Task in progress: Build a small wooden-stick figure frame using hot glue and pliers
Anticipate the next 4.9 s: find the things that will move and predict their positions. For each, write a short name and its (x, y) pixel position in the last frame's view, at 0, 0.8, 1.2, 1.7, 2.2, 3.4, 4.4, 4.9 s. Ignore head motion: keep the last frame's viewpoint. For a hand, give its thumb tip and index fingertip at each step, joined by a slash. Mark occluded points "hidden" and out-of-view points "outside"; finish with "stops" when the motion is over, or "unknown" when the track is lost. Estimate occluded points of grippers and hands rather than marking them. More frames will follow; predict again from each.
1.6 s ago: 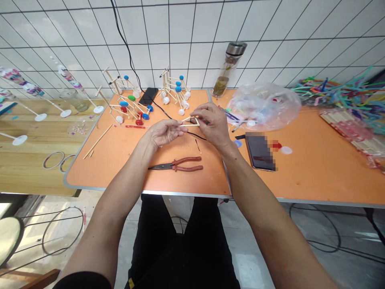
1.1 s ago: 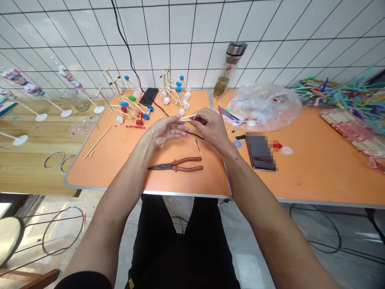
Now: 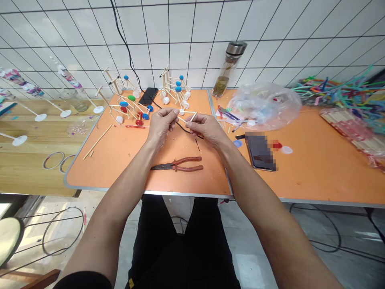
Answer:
left hand: (181, 108)/(176, 113) (180, 103)/(177, 112) (179, 100)/(175, 111) (179, 110)/(176, 114) (174, 112)/(173, 114) (185, 113)/(180, 114) (182, 107)/(176, 114) (186, 107)/(181, 112)
right hand: (185, 123)/(185, 123) (187, 119)/(189, 125) (187, 117)/(190, 123) (185, 119)/(188, 126) (190, 119)/(187, 113) (187, 117)/(192, 120) (188, 113)/(192, 119) (193, 108)/(197, 117)

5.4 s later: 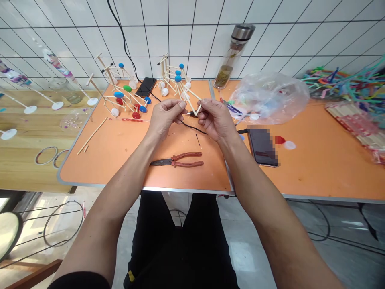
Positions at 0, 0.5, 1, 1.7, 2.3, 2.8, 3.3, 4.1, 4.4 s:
A-shaped wooden stick frame: (193, 103) (188, 110) (189, 110) (189, 111) (189, 110) (192, 106) (190, 109) stops
left hand: (190, 99)/(183, 106) (187, 95)/(181, 103) (186, 96)/(179, 106) (187, 96)/(180, 106) (185, 97)/(178, 107) (160, 103)/(157, 107) (167, 126)/(160, 126) (161, 123)/(158, 124) (160, 119)/(158, 117)
right hand: (198, 95)/(200, 107) (194, 101)/(196, 110) (199, 96)/(196, 110) (192, 102)/(195, 111) (190, 102)/(196, 110) (195, 99)/(200, 108) (193, 102)/(199, 109) stops

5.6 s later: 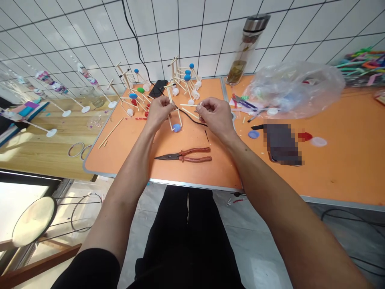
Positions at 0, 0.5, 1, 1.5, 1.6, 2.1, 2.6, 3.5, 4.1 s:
A-shaped wooden stick frame: (191, 111) (191, 109) (187, 113) (185, 115) (185, 114) stops
right hand: (196, 107)/(200, 112) (194, 103)/(199, 110) (190, 109)/(195, 115) (189, 113)/(192, 117) (189, 112)/(192, 117) (189, 112)/(193, 116) (190, 112)/(193, 116) stops

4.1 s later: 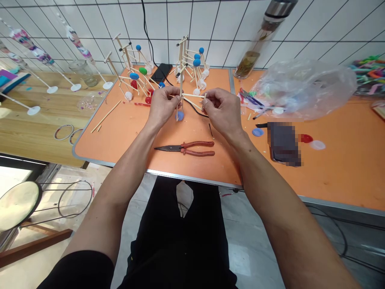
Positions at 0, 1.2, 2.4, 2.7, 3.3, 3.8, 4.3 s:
A-shaped wooden stick frame: (194, 100) (193, 101) (195, 98) (198, 94) (201, 83) (196, 86) (195, 86)
wooden stick figure with blue cap: (180, 104) (180, 103) (178, 108) (179, 115) (179, 118) stops
left hand: (182, 99)/(182, 96) (182, 99)/(180, 96) (177, 103)/(175, 99) (177, 108)/(174, 105) (190, 108)/(190, 99) (198, 98)/(190, 101) (194, 97)/(188, 101)
right hand: (200, 100)/(201, 103) (199, 98)/(201, 103) (201, 95)/(204, 102) (202, 89)/(208, 98) (203, 91)/(207, 95) (196, 96)/(200, 97) (196, 96)/(200, 101)

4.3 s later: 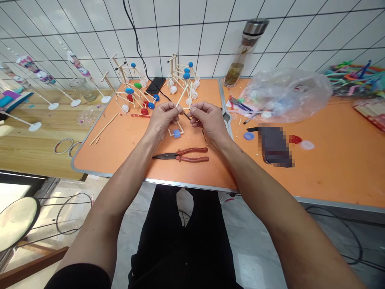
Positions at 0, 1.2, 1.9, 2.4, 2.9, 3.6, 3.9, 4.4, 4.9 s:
A-shaped wooden stick frame: (185, 98) (164, 93) (145, 87) (154, 87) (170, 92) (172, 93) stops
red-handled needle-nose pliers: (179, 156) (179, 156) (174, 150) (205, 98) (195, 100) stops
left hand: (186, 108)/(180, 111) (169, 90)/(162, 100) (142, 78)/(143, 91) (154, 84)/(150, 96) (168, 89)/(163, 99) (170, 91)/(165, 102) (172, 92)/(166, 102) stops
right hand: (187, 107)/(191, 111) (183, 151)/(182, 141) (183, 151)/(181, 152) (193, 104)/(192, 108) (188, 107)/(187, 112) (191, 110)/(190, 112) (192, 111)/(190, 111) stops

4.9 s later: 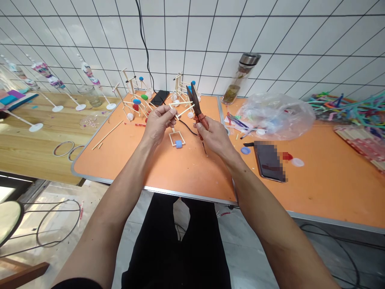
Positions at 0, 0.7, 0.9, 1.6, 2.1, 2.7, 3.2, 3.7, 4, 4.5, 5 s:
A-shaped wooden stick frame: (180, 108) (181, 109) (181, 109) (181, 111) (180, 113) (179, 113) (179, 112) (178, 113) (178, 114) (159, 100) (162, 99)
red-handled needle-nose pliers: (198, 114) (198, 114) (198, 114) (197, 116) (196, 118) (196, 118) (196, 117) (196, 118) (195, 119) (200, 120) (180, 164)
left hand: (181, 108)/(175, 115) (181, 108)/(175, 115) (181, 108)/(175, 116) (183, 114)/(178, 120) (182, 118)/(178, 122) (181, 119)/(178, 123) (181, 119)/(177, 123) (181, 119)/(177, 123) (180, 118)/(175, 122) (166, 102)/(161, 111) (171, 103)/(165, 110)
right hand: (197, 124)/(193, 123) (195, 123)/(194, 125) (195, 123)/(197, 128) (196, 124)/(195, 125) (196, 126)/(193, 125) (197, 127)/(193, 126) (195, 126)/(196, 130) (194, 126)/(196, 131) (193, 128)/(194, 132) (199, 128)/(197, 131) (188, 171)/(181, 165)

